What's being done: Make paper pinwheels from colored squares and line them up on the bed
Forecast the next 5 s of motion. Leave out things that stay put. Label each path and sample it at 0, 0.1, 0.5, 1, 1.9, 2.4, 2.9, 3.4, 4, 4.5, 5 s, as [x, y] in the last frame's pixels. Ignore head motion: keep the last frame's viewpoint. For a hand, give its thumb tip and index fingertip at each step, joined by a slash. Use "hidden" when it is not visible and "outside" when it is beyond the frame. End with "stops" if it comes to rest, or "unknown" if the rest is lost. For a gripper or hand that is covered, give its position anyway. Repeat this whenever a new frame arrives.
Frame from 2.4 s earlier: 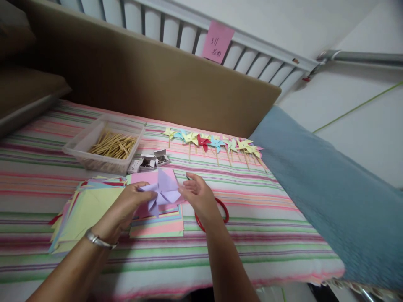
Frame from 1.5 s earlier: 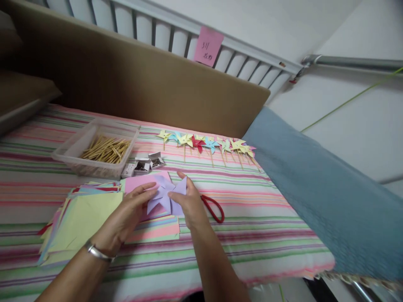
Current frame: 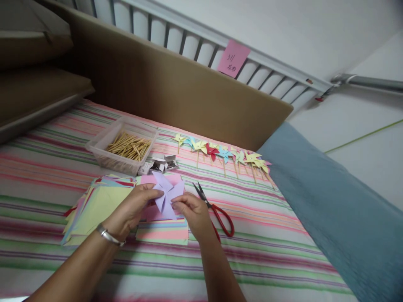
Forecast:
purple paper pinwheel: [167, 195] [168, 195] [171, 198] [172, 201] [174, 200] [173, 201] [172, 195] [173, 196] [172, 195] [168, 191] [94, 153]
left hand: [166, 194]/[165, 195] [168, 195]/[166, 197] [171, 197]/[171, 200] [174, 200]/[169, 203] [177, 200]/[173, 203] [177, 200]/[174, 202] [175, 194]/[174, 193] [177, 195]/[176, 195] [174, 195]/[173, 195] [168, 190]/[167, 189] [94, 154]/[86, 151]
right hand: [175, 203]/[171, 204] [175, 202]/[172, 206] [174, 201]/[178, 204] [172, 201]/[177, 206] [175, 200]/[177, 205] [173, 201]/[176, 206] [178, 198]/[177, 191] [171, 199]/[170, 192] [175, 198]/[175, 201] [176, 194]/[174, 200] [169, 165]/[169, 167]

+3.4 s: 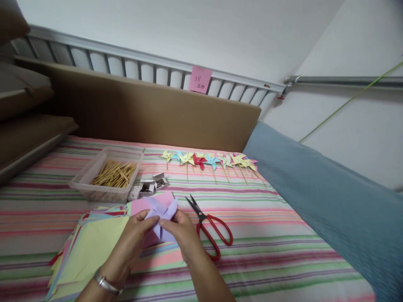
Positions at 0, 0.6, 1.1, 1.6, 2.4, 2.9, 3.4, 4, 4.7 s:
purple paper pinwheel: [160, 216] [159, 217] [154, 213] [77, 191] hidden hidden [78, 198] [129, 204] [144, 213]
small metal pin: hidden hidden hidden hidden hidden hidden hidden [160, 216] [142, 219]
left hand: [163, 215]/[163, 215] [160, 216]/[160, 216] [153, 212]/[153, 211] [77, 192]/[68, 191] unknown
right hand: [158, 220]/[158, 213] [162, 218]/[163, 222] [163, 214]/[162, 221] [159, 185]/[159, 187] [155, 181]/[159, 178] [154, 175]/[158, 175] [159, 215]/[159, 219] [164, 216]/[158, 216] [146, 220]/[141, 221]

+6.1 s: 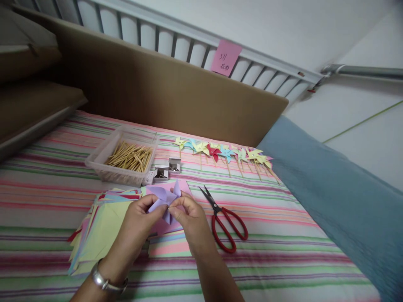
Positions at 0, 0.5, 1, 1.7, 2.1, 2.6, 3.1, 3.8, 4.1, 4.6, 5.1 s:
left hand: [168, 204]/[166, 208] [171, 207]/[168, 209] [173, 208]/[168, 209] [176, 209]/[170, 212] [174, 208]/[167, 211] [175, 209]/[171, 210] [174, 210]/[169, 211] [174, 209]/[165, 209] [173, 206]/[166, 208] [172, 205]/[171, 198] [171, 204]/[170, 199]
right hand: [171, 208]/[171, 209] [171, 209]/[174, 210] [172, 209]/[175, 210] [175, 208]/[178, 210] [173, 208]/[177, 209] [173, 209]/[177, 209] [172, 209]/[176, 209] [171, 207]/[174, 208] [173, 209]/[173, 199] [174, 204]/[174, 205] [177, 199]/[173, 204]

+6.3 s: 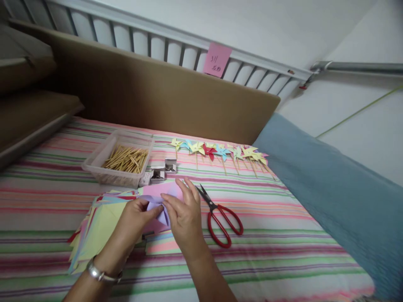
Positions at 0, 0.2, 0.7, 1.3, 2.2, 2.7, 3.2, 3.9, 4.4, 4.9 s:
purple paper pinwheel: [161, 206] [159, 204] [153, 198] [154, 198] [46, 180] [46, 178] [101, 195] [173, 217] [170, 215] [169, 215]
thin wooden stick: hidden hidden hidden hidden hidden hidden [168, 182] [182, 202] [175, 205] [174, 205]
left hand: [166, 206]/[163, 204] [164, 204]/[162, 202] [156, 197]/[152, 197] [157, 197]/[158, 196] [52, 179]/[36, 174] [52, 177]/[42, 171] unknown
right hand: [168, 200]/[160, 195] [168, 201]/[159, 194] [156, 212]/[156, 207] [159, 207]/[159, 211] [124, 158]/[126, 161] unknown

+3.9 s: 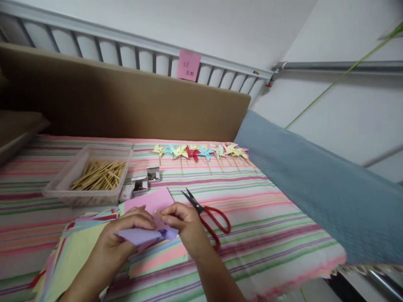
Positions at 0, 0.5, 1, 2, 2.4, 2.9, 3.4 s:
purple paper pinwheel: [150, 233] [148, 231] [146, 231] [148, 231] [147, 231] [149, 231] [131, 210]
thin wooden stick: [160, 214] [153, 218] [152, 219] stops
left hand: [148, 233]/[154, 233] [146, 229]/[152, 227] [147, 226]/[152, 227] [147, 226]/[150, 228] [147, 226]/[148, 229] [146, 226]/[146, 228] [126, 211]/[122, 207]
right hand: [162, 219]/[163, 217] [155, 222]/[158, 220] [154, 221]/[156, 221] [153, 221]/[155, 222] [153, 224]/[153, 223] [153, 225]/[152, 224] [157, 224]/[155, 223]

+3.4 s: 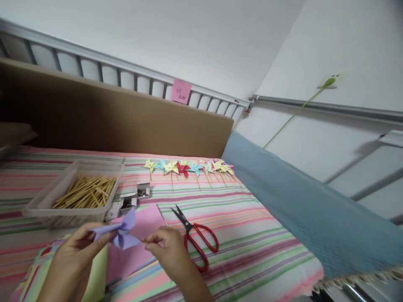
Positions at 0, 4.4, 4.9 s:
purple paper pinwheel: [120, 229] [158, 174] [158, 174]
thin wooden stick: [139, 239] [158, 188] [158, 188]
right hand: [146, 245]/[143, 243] outside outside

